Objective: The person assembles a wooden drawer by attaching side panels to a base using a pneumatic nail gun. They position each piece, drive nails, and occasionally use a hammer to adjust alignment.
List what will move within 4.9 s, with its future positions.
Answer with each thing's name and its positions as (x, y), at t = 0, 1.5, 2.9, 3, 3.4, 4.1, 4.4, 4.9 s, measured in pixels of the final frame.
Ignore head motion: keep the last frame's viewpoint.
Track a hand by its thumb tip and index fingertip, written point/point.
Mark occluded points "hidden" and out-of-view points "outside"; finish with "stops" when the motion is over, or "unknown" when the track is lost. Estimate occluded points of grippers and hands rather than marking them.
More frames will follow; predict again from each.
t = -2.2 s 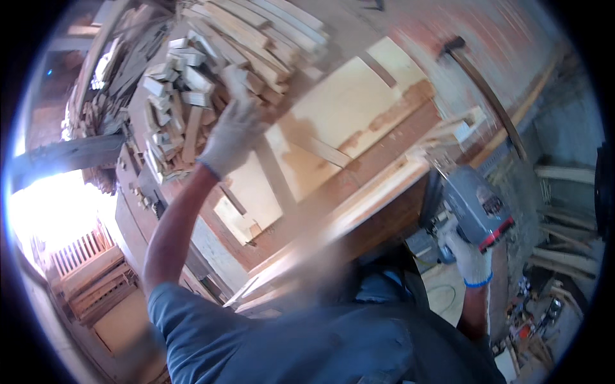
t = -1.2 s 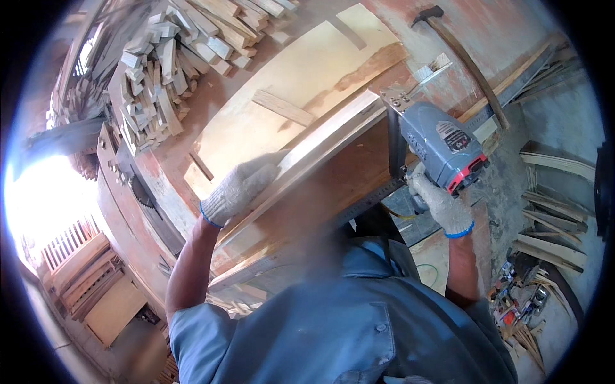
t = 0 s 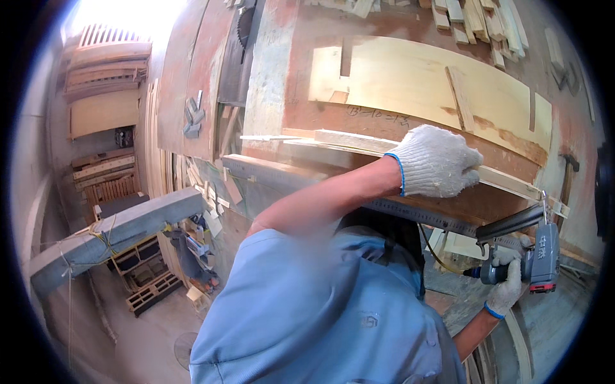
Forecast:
grey pneumatic nail gun: (540, 255) (512, 274) (516, 265) (517, 264) (512, 255) (498, 246) (475, 241) (477, 239)
notched plywood panel with battens: (413, 158) (465, 175) (431, 171) (427, 167) (455, 164) (461, 160) (467, 157) (438, 149)
long wooden strip: (428, 156) (480, 174) (444, 165) (437, 161) (470, 160) (480, 155) (469, 150) (446, 140)
left hand: (471, 176)/(463, 166) (460, 175)/(464, 157) (464, 178)/(450, 165) (466, 180)/(449, 165) (464, 174)/(445, 159) (457, 158)/(445, 143) (453, 162)/(446, 136) (363, 147)/(365, 119)
right hand: (515, 259)/(510, 257) (486, 276)/(481, 271) (500, 273)/(481, 272) (502, 271)/(484, 271) (495, 263)/(491, 232) (476, 244)/(478, 221) (452, 246)/(455, 220) (453, 239)/(456, 214)

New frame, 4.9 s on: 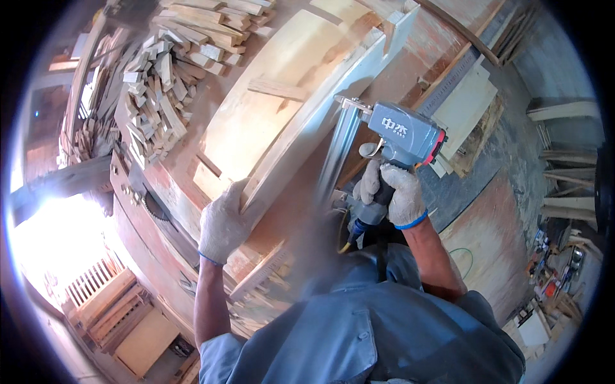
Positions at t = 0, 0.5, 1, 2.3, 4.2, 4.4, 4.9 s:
grey pneumatic nail gun: (402, 136) (389, 137) (357, 168) (308, 210) (409, 137) (408, 138) (406, 150)
notched plywood panel with battens: (307, 134) (295, 148) (288, 150) (274, 163) (333, 127) stops
long wooden strip: (298, 125) (283, 132) (277, 135) (250, 157) (323, 124) stops
left hand: (259, 204)/(243, 187) (258, 194)/(236, 194) (258, 193)/(233, 193) (236, 235)/(226, 225) (178, 121)/(177, 122) (164, 97)/(162, 101) (138, 117)/(137, 108)
right hand: (382, 167)/(365, 149) (366, 163)/(352, 145) (340, 194)/(327, 177) (296, 240)/(285, 224) (388, 170)/(386, 150) (388, 168)/(385, 158) (379, 175)/(379, 156)

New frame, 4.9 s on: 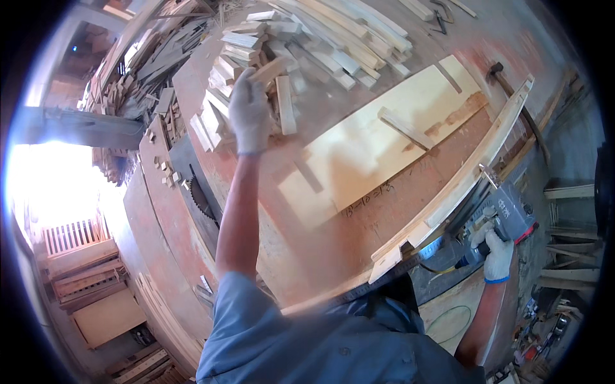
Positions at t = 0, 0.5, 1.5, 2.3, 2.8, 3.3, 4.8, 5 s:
grey pneumatic nail gun: (509, 215) (505, 203) (498, 205) (483, 245) (478, 251) (477, 249) (447, 272) (444, 272)
notched plywood panel with battens: (466, 187) (466, 187) (433, 211) (445, 215) (444, 221) (445, 218) (410, 213) (413, 214)
long wooden strip: (459, 182) (459, 182) (445, 184) (455, 194) (459, 202) (456, 201) hidden hidden
short wooden block: (269, 72) (381, 233) (413, 221) (426, 231) (428, 238) hidden hidden hidden
left hand: (256, 85)/(254, 75) (367, 222)/(367, 209) (413, 239)/(411, 217) (424, 241)/(424, 228) (420, 252)/(427, 237) (417, 250)/(426, 234) (414, 220)/(402, 205) (425, 226)/(410, 213)
right hand: (489, 229)/(486, 215) (485, 221)/(481, 222) (477, 223)/(473, 223) (459, 255)/(461, 240) (454, 265)/(453, 250) (454, 262)/(454, 247) (431, 284)/(422, 271) (427, 285)/(418, 273)

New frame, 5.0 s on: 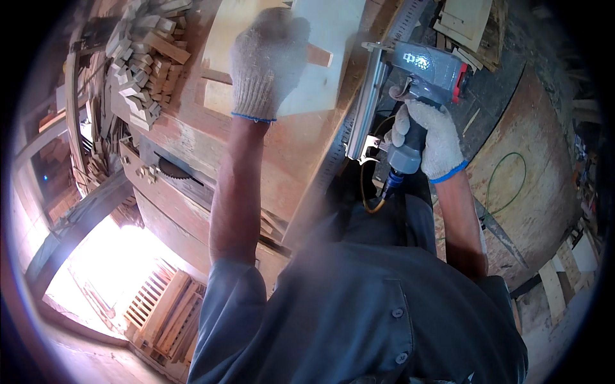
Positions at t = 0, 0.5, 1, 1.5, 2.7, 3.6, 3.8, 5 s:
grey pneumatic nail gun: (425, 73) (410, 76) (404, 75) (392, 69) (389, 65) (370, 59) (375, 62) (451, 75)
notched plywood panel with battens: (325, 29) (324, 25) (325, 23) (325, 21) outside outside outside (352, 3)
left hand: (313, 16)/(298, 23) (293, 22)/(285, 25) (291, 21)/(284, 31) (293, 20)/(286, 38) (274, 21)/(267, 37) (268, 24)/(262, 48) (266, 26)/(262, 48) (333, 56)/(325, 40)
right hand: (412, 100)/(391, 93) (396, 105)/(381, 96) (391, 102)/(376, 97) (382, 97)/(365, 93) (375, 96)/(359, 90) (359, 93)/(347, 85) (363, 98)/(349, 86) (436, 104)/(425, 95)

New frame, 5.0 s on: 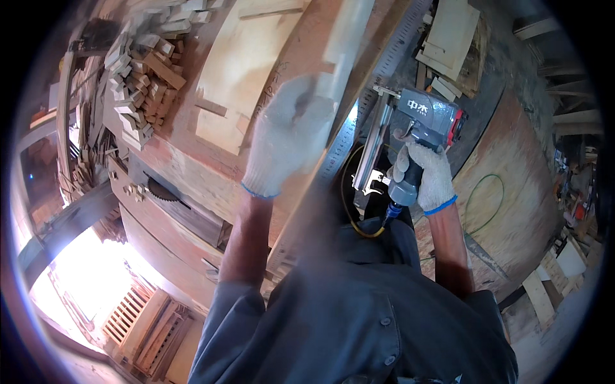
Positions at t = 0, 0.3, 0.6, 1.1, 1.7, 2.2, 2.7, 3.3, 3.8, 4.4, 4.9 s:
grey pneumatic nail gun: (425, 117) (431, 117) (442, 123) (472, 105) outside outside stops
claw hammer with wooden handle: hidden hidden hidden outside outside outside outside hidden (355, 99) (347, 149) (404, 72)
notched plywood panel with battens: (341, 53) (383, 46) (377, 43) (378, 30) (318, 56) (323, 70) (343, 87) (333, 133) (337, 117) (336, 113) (333, 119)
long wooden strip: hidden (414, 38) (421, 37) (420, 30) (354, 76) (355, 86) (384, 93) (371, 140) (377, 91) stops
short wooden block: hidden (364, 104) (353, 104) (347, 99) (267, 165) (264, 170) (309, 201) (318, 259) (343, 177) (344, 174) (338, 183)
left hand: (321, 103)/(314, 86) (325, 130)/(315, 114) (324, 171)/(318, 162) (301, 136)/(314, 134) (229, 186)/(234, 183) (218, 179)/(226, 172) (259, 225)/(268, 214) (278, 281)/(281, 268) (311, 219)/(317, 208) (320, 219)/(321, 211) (342, 230)/(325, 220)
right hand: (409, 144)/(399, 135) (414, 144)/(405, 136) (432, 144)/(419, 139) (456, 128)/(448, 121) (463, 12)/(468, 13) outside outside outside (401, 93)/(402, 94) (397, 128)/(402, 120) (441, 85)/(445, 84)

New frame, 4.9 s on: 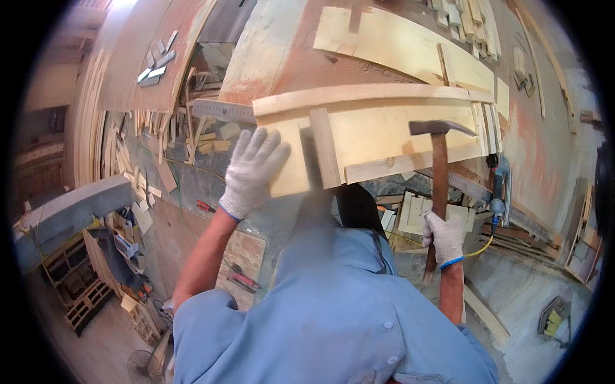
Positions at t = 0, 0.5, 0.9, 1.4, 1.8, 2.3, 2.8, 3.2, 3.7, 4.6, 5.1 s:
claw hammer with wooden handle: (439, 182) (500, 162) (400, 181) (373, 166) (387, 169) (393, 161) (359, 147) (367, 145) (462, 160) (484, 136) (484, 136)
notched plywood panel with battens: (384, 132) (377, 83) (383, 101) (379, 105) (374, 106) (372, 110) (376, 106) (374, 108) (380, 104) (403, 103) (402, 99)
left hand: (275, 166)/(284, 146) (260, 93)/(263, 91) (270, 122)/(277, 124) (280, 140)/(289, 140) (283, 139)/(292, 138) (283, 140)/(293, 139) (284, 139)/(294, 139) (284, 139)/(293, 139) (282, 151)/(288, 145) (295, 149)/(296, 144) (284, 131)/(261, 142)
right hand: (427, 213)/(427, 217) (467, 192)/(459, 190) (391, 213)/(391, 216) (382, 202)/(385, 201) (385, 203)/(388, 200) (384, 198)/(388, 195) (374, 180)/(379, 178) (375, 178)/(380, 180) (451, 171)/(448, 172) (498, 176)/(501, 182) (494, 181)/(499, 181)

